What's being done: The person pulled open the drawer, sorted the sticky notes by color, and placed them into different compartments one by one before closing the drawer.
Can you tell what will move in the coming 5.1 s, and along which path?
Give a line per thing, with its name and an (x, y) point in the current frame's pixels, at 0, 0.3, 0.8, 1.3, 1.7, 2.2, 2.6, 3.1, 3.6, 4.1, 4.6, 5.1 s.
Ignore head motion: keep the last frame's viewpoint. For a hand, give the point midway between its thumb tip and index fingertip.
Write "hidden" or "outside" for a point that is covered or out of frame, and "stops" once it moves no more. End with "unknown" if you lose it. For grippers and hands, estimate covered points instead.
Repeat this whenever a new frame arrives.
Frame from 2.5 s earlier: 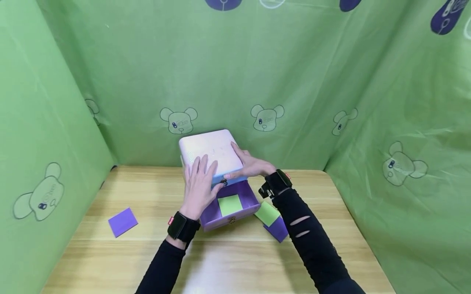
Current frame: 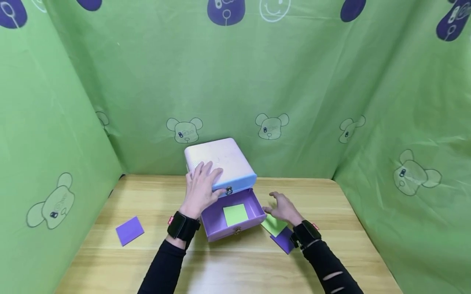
green sticky note pad: (274, 225) (274, 225) (273, 223) (272, 221) (273, 221) (274, 221) (277, 221) (281, 210) (286, 199) (281, 192) (274, 187) (266, 188)
right hand: (278, 200) (277, 209) (278, 217) (279, 217) (280, 222) (282, 213) (288, 209) (297, 198) (304, 188) (300, 182) (293, 178) (286, 179)

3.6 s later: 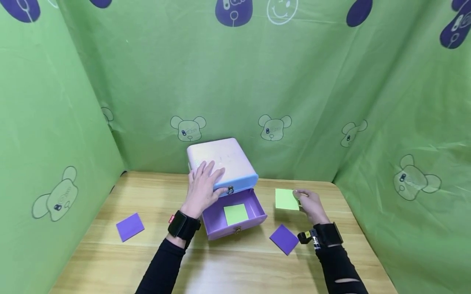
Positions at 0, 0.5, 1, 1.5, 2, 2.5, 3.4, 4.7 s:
green sticky note pad: (287, 199) (282, 192) (276, 187) (268, 188) (267, 191) (261, 195) (247, 203) (233, 211)
right hand: (305, 190) (301, 184) (294, 180) (287, 180) (287, 183) (282, 188) (265, 191) (252, 201)

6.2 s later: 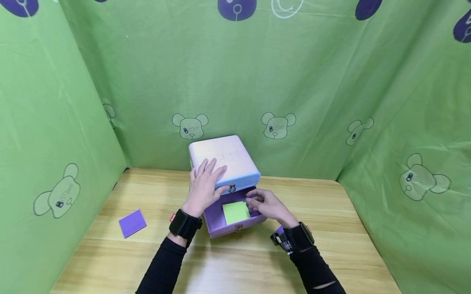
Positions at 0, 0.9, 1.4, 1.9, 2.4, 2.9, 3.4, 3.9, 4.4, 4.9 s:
purple drawer with metal knob: (235, 215) (235, 215) (235, 214) (233, 211) (232, 206) (230, 203) (230, 200) stops
right hand: (259, 197) (252, 229) (249, 233) (245, 228) (243, 219) (240, 213) (239, 210) (238, 209) (238, 207) (237, 217)

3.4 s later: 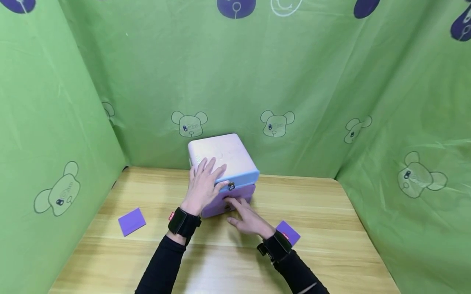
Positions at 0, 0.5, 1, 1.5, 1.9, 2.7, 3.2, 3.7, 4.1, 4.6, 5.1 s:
purple drawer with metal knob: (223, 211) (223, 211) (223, 211) (223, 211) (223, 211) (227, 209) (227, 209) (228, 210) (229, 213) (231, 216) (231, 217)
right hand: (238, 208) (237, 207) (237, 205) (237, 215) (236, 215) (238, 215) (239, 216) (242, 223) (243, 230) (244, 234) (244, 236)

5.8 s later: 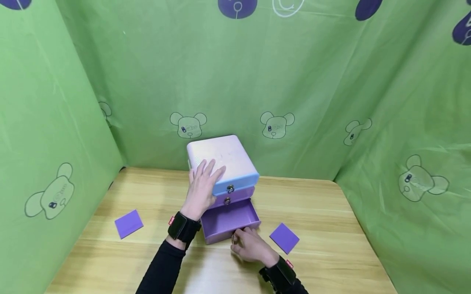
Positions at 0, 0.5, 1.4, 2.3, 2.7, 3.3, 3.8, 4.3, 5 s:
right hand: (244, 245) (244, 243) (273, 221) (289, 225) (292, 229) (292, 236) (296, 238) (295, 239) (298, 236)

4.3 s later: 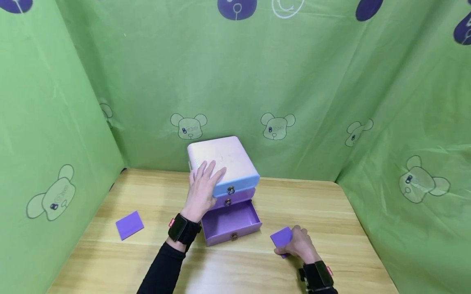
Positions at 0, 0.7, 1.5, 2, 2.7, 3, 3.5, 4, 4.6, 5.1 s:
purple sticky note pad: (283, 240) (282, 244) (281, 229) (276, 218) (264, 208) (257, 209) (250, 210) (246, 210) (241, 209) (239, 210)
right hand: (295, 240) (298, 237) (297, 223) (292, 212) (282, 204) (275, 205) (267, 204) (262, 203) (259, 203) (256, 204)

